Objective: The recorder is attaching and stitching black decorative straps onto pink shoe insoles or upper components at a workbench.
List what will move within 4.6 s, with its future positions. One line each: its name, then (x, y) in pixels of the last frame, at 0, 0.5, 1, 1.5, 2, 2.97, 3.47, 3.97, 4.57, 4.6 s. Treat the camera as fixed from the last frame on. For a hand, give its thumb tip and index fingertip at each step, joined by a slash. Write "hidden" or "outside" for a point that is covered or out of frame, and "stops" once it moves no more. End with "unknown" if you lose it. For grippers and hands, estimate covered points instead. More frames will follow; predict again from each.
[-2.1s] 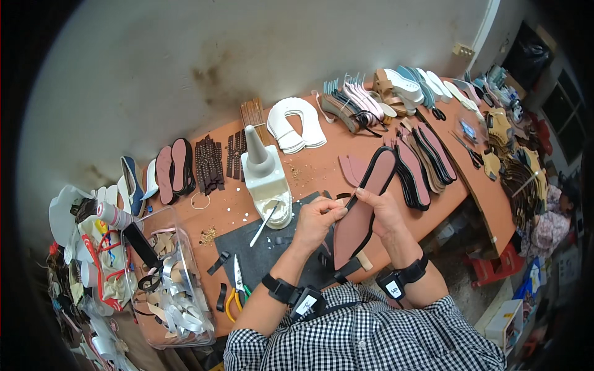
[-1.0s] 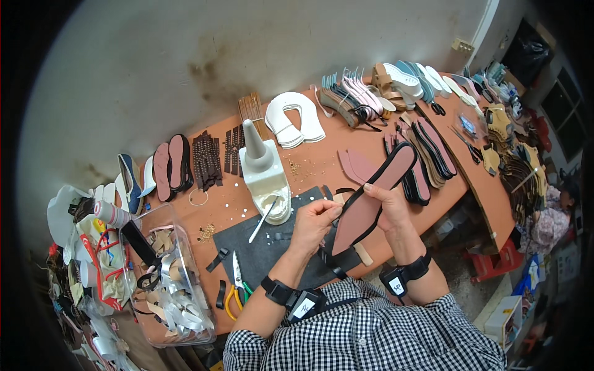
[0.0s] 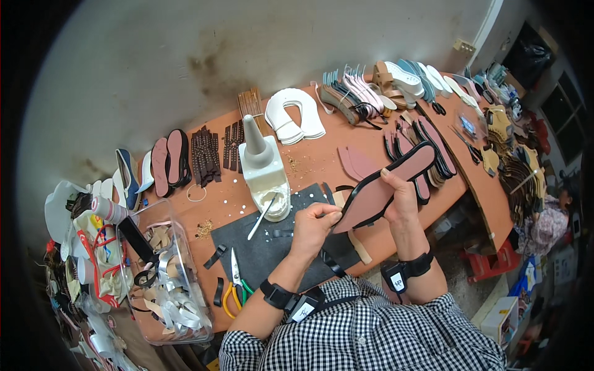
pink insole with black trim: (381, 189) (380, 195) (371, 201) (361, 210) (342, 211) (427, 185) (402, 176) (403, 181) (356, 144) (353, 143)
left hand: (338, 213)/(341, 209) (343, 213)/(341, 216) (349, 205)/(341, 214) (342, 217)/(335, 221) (330, 203)/(326, 206) (289, 247)/(289, 243) (277, 250)/(277, 246) (253, 275)/(253, 272) (243, 307)/(242, 304) (244, 309)/(242, 306)
right hand: (383, 173)/(384, 168) (382, 176)/(380, 173) (372, 180)/(371, 177) (372, 182)/(367, 182) (379, 171)/(365, 169) (419, 214)/(431, 200) (401, 183)/(401, 186) (402, 188)/(402, 190) (359, 158)/(352, 150) (357, 156)/(350, 147)

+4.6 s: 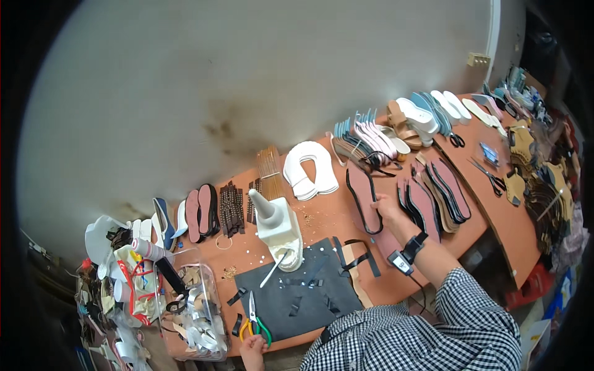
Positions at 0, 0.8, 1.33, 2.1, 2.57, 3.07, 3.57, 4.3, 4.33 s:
pink insole with black trim: (364, 197) (350, 174) stops
plain pink insole: (385, 243) (385, 243) (376, 230) stops
left hand: (259, 339)/(258, 337) (270, 353)/(265, 352) (260, 335)/(253, 331) (247, 325)/(240, 327) (246, 315)/(238, 315) (249, 330)/(246, 329) (259, 325)/(262, 326) (268, 326)/(266, 330) (267, 326)/(265, 329)
right hand: (371, 206)/(365, 198) (381, 215)/(383, 209) (390, 256)/(403, 238) (394, 248)/(406, 231) (401, 252)/(410, 239) (408, 248)/(412, 240) (413, 240)/(411, 241) stops

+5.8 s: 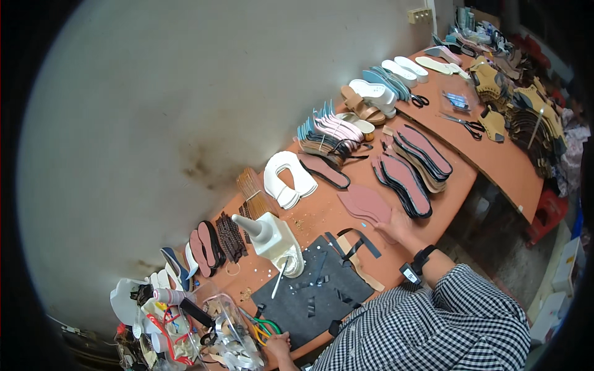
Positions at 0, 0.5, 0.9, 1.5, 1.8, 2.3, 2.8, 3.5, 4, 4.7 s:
black strap: (358, 244) (358, 244) (358, 244) (358, 244) (358, 244) (358, 244) (358, 244) (358, 244) (356, 234) (348, 233)
right hand: (378, 228)/(393, 215) (382, 230)/(392, 213) (382, 230)/(391, 213) (385, 231)/(396, 216) (386, 225)/(397, 210) (389, 221)/(398, 209) (391, 223)/(398, 213) (374, 240)/(362, 228) (365, 228)/(365, 226) (355, 233)/(356, 227)

